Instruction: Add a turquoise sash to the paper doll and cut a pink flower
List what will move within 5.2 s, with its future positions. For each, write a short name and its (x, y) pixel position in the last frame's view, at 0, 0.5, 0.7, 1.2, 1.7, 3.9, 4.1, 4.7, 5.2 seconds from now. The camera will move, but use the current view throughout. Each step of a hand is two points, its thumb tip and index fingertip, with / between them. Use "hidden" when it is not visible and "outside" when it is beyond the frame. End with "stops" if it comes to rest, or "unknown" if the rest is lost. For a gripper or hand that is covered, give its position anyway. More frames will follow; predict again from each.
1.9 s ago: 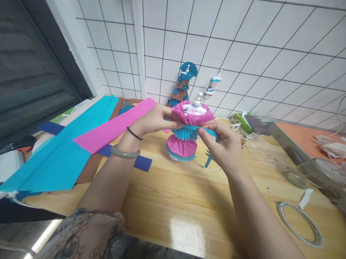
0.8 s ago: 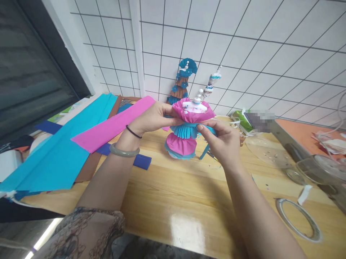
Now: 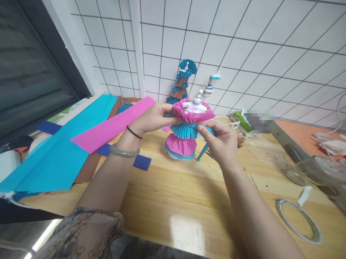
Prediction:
left hand: (185, 122)/(187, 117) (183, 123)/(185, 118) (182, 123)/(185, 118) (182, 121)/(185, 116) (183, 121)/(187, 115) (189, 116)/(189, 105) (189, 116)/(193, 111) (189, 117)/(192, 113) (191, 115)/(192, 105)

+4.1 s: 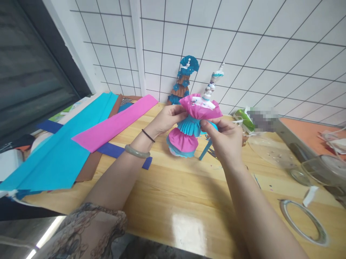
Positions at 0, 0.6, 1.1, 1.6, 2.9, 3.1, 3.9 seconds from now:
pink and turquoise paper dress doll: (190, 126) (190, 127) (191, 126) (198, 123) (195, 121) stops
left hand: (191, 114)/(195, 109) (191, 115)/(194, 111) (193, 113)/(194, 102) (202, 126)/(195, 110) (200, 123)/(202, 112) (201, 125)/(204, 112) (198, 120)/(205, 111)
right hand: (204, 123)/(202, 123) (202, 123)/(201, 125) (203, 124)/(202, 125) (211, 121)/(208, 121) (203, 124)/(202, 124) stops

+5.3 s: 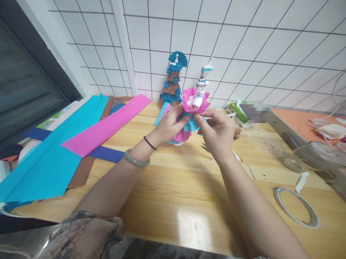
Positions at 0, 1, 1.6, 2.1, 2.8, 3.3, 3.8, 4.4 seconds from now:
pink and turquoise paper dress doll: (188, 117) (185, 118) (183, 118) (175, 120) (176, 118) (172, 115) stops
turquoise paper sash strip: (193, 117) (193, 120) (190, 117) (187, 118) (192, 131) stops
left hand: (192, 117)/(196, 109) (194, 118)/(194, 109) (190, 115)/(189, 109) (185, 115)/(185, 109) (185, 115)/(186, 107) (180, 117)/(180, 105) unknown
right hand: (197, 117)/(197, 117) (194, 117)/(192, 117) (194, 118)/(191, 116) (190, 122)/(188, 118) (230, 196)/(219, 186) (268, 206)/(261, 200) (254, 200)/(250, 195) (273, 203)/(280, 194)

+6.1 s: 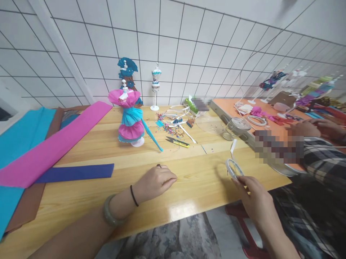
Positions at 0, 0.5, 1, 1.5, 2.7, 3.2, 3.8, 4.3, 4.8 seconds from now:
roll of white double-sided tape: (236, 173) (241, 172) (243, 195) (211, 172) (217, 160) (212, 169) (200, 171) (193, 172) (190, 171)
left hand: (175, 180)/(176, 183) (174, 180)/(175, 184) (178, 180)/(181, 178) (171, 171)/(176, 171) (171, 180)/(175, 177) (165, 178)/(170, 175) (169, 171)/(168, 174) (171, 180)/(171, 179) (169, 164)/(170, 176)
right hand: (235, 181)/(235, 183) (240, 184)/(242, 187) (255, 226)/(249, 217) (228, 169)/(227, 180) (229, 158)/(227, 164) (221, 170)/(226, 176) (200, 176)/(203, 179) (184, 176)/(192, 183) (178, 174)/(185, 179)

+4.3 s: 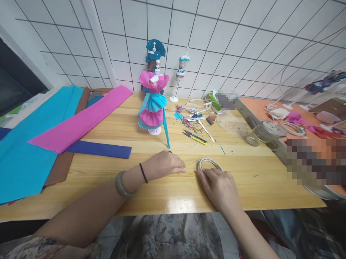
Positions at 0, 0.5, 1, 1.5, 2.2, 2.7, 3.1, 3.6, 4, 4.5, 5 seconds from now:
left hand: (186, 173)/(185, 172) (187, 157)/(184, 169) (190, 162)/(181, 170) (183, 159)/(177, 165) (185, 165)/(182, 162) (186, 160)/(182, 160) (185, 156)/(180, 154) (181, 158)/(183, 151) (182, 161)/(187, 156) (183, 162)/(187, 157) (187, 165)/(190, 160)
right hand: (199, 172)/(205, 181) (192, 169)/(199, 175) (189, 167)/(185, 170) (191, 168)/(188, 171) (190, 167)/(187, 169) (191, 166)/(187, 167) (193, 165)/(188, 164) (205, 159)/(204, 157) (188, 161)/(189, 166) (187, 162)/(187, 165) (191, 160)/(189, 162)

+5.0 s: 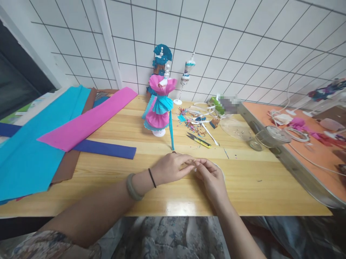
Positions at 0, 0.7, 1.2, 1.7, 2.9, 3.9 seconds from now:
left hand: (192, 167)/(195, 163) (189, 164)/(191, 168) (187, 165)/(187, 169) (188, 160)/(188, 165) (192, 159)/(187, 157) (191, 160)/(184, 150)
right hand: (196, 162)/(194, 164) (192, 166)/(191, 168) (192, 167)/(190, 169) (193, 167)/(192, 170) (193, 167)/(192, 171) (190, 166)/(187, 168)

